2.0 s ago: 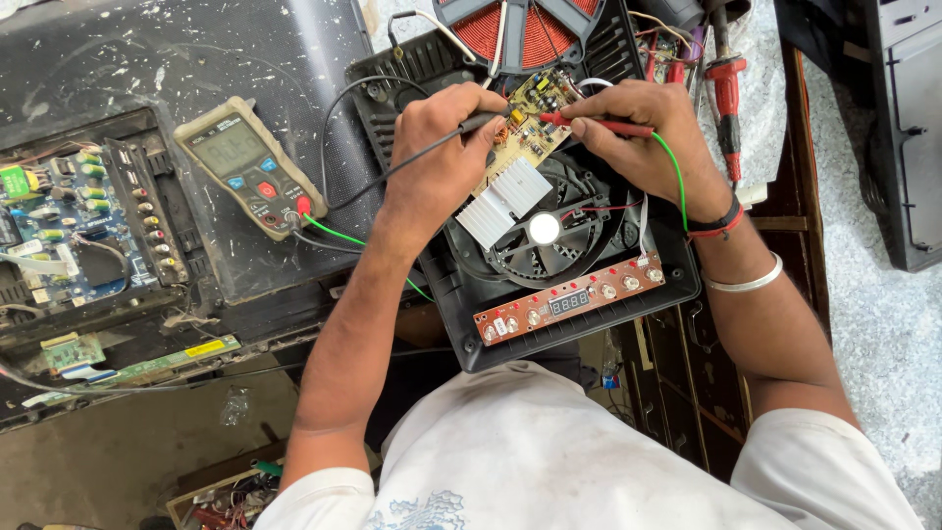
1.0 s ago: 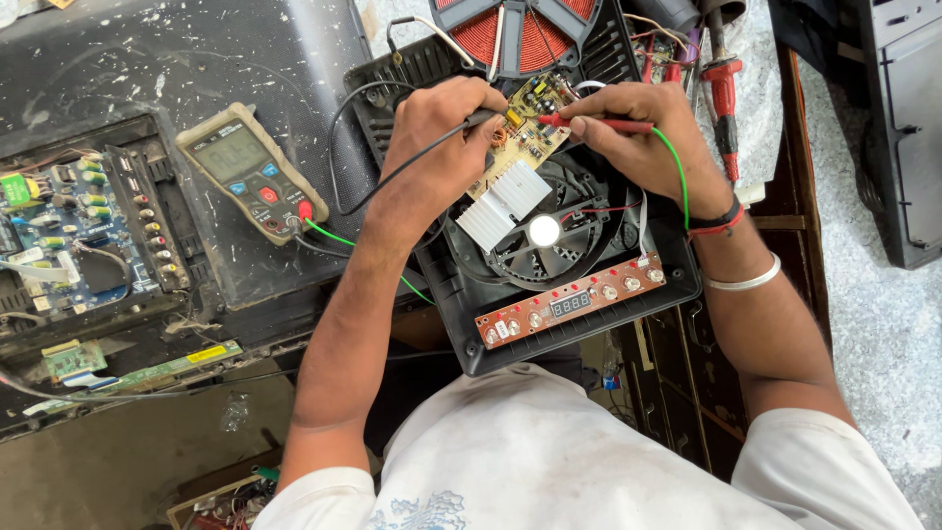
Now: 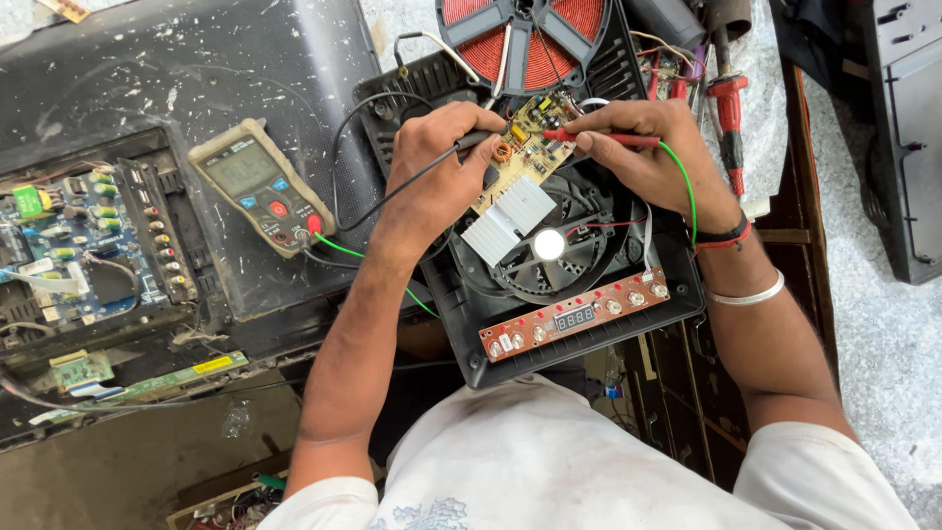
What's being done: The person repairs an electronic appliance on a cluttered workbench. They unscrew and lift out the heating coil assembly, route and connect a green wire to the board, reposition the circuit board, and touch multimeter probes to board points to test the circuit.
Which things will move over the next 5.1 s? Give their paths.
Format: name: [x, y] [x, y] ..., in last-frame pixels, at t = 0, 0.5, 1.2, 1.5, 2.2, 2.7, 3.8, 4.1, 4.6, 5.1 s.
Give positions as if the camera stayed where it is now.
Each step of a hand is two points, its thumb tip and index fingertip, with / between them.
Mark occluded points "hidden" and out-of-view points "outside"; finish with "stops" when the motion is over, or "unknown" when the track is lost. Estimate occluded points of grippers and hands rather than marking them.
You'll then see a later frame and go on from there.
black multimeter probe: [468, 141] [465, 142] [464, 152] [417, 265] [342, 143] stops
red multimeter probe: [603, 138] [601, 135] [624, 138] [662, 212] [655, 186] [654, 188] [616, 230] stops
circuit board with heat sink: [525, 156] [525, 156] [525, 156] [525, 156] [525, 156] [523, 164] [551, 137] [543, 91] [530, 88] [536, 86]
left hand: [497, 141]/[499, 122] [495, 141]/[497, 122] [491, 145]/[488, 127] [428, 224]/[442, 256] [457, 226]/[436, 177] [465, 214]/[442, 180] [506, 145]/[464, 128] [475, 104]/[474, 105] [454, 103]/[483, 119] [449, 103]/[480, 123]
right hand: [580, 140]/[571, 128] [578, 141]/[567, 128] [598, 138]/[600, 123] [648, 213]/[674, 203] [635, 191]/[629, 160] [630, 191]/[628, 161] [599, 194]/[604, 125] [598, 55]/[583, 52] [542, 23]/[548, 38] [587, 35]/[583, 25]

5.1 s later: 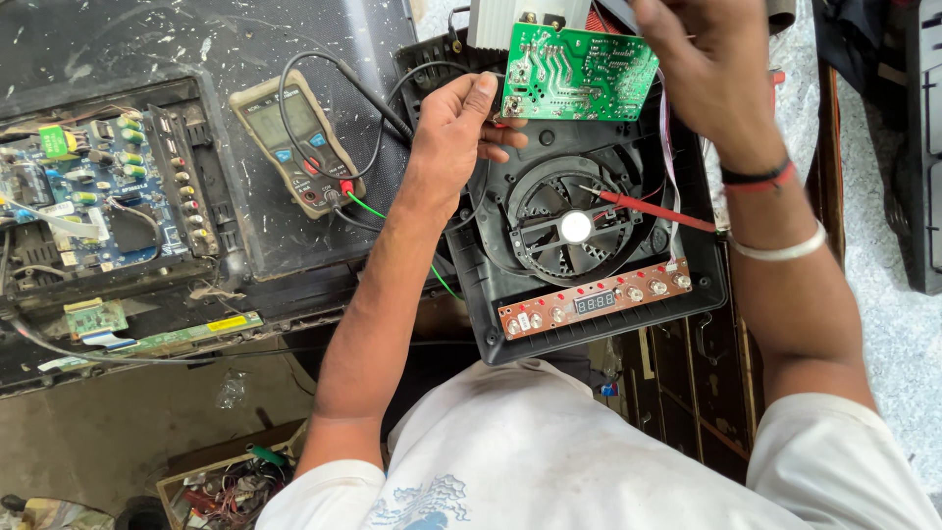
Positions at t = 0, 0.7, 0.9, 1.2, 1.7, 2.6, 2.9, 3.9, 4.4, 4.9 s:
circuit board with heat sink: [574, 66] [573, 66] [573, 65] [573, 66] [567, 69] [565, 74] [565, 75] [567, 91] [555, 126] [553, 131]
left hand: [485, 76]/[513, 100] [483, 73]/[512, 98] [483, 73]/[511, 100] [485, 74]/[512, 101] [487, 79]/[513, 103] [486, 82]/[513, 80] [485, 84]/[512, 82] [480, 87]/[503, 63] [516, 130]/[500, 70] [511, 177]/[502, 129]
right hand: [638, 12]/[633, 3] [741, 117]/[742, 99] [701, 112]/[706, 93] [607, 166]/[583, 124] [567, 137]/[596, 1] [570, 134]/[576, 18] [570, 134]/[574, 19] [616, 96]/[614, 81] [626, 179]/[612, 164] [667, 233]/[671, 210]

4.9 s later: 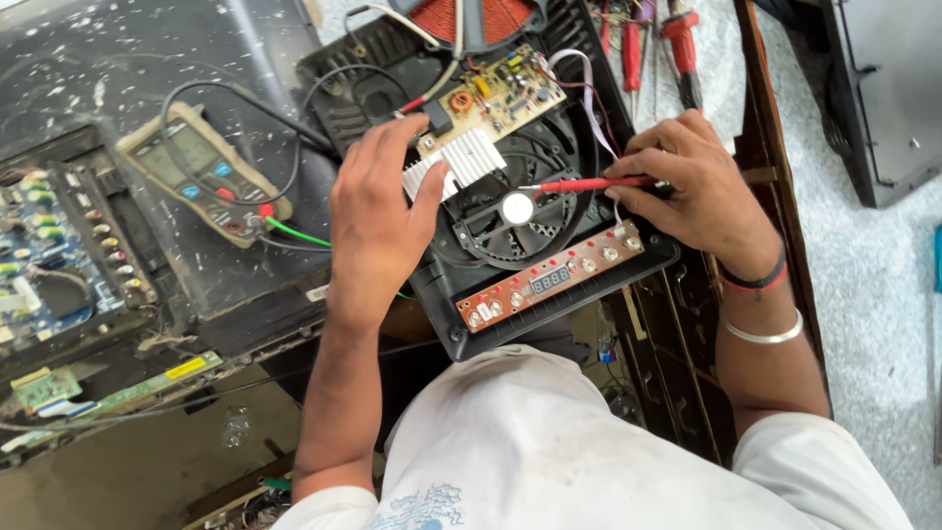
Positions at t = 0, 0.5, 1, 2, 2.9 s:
red multimeter probe: [592, 184] [592, 205] stops
circuit board with heat sink: [483, 112] [412, 159] stops
left hand: [439, 166]/[418, 120] [354, 308]/[350, 294] [434, 357]/[431, 348] [564, 360]/[557, 343] [606, 294]/[594, 262]
right hand: [611, 195]/[610, 171] [707, 225]/[692, 229] [556, 295]/[566, 280] [525, 260]/[524, 241] [577, 352]/[579, 351]

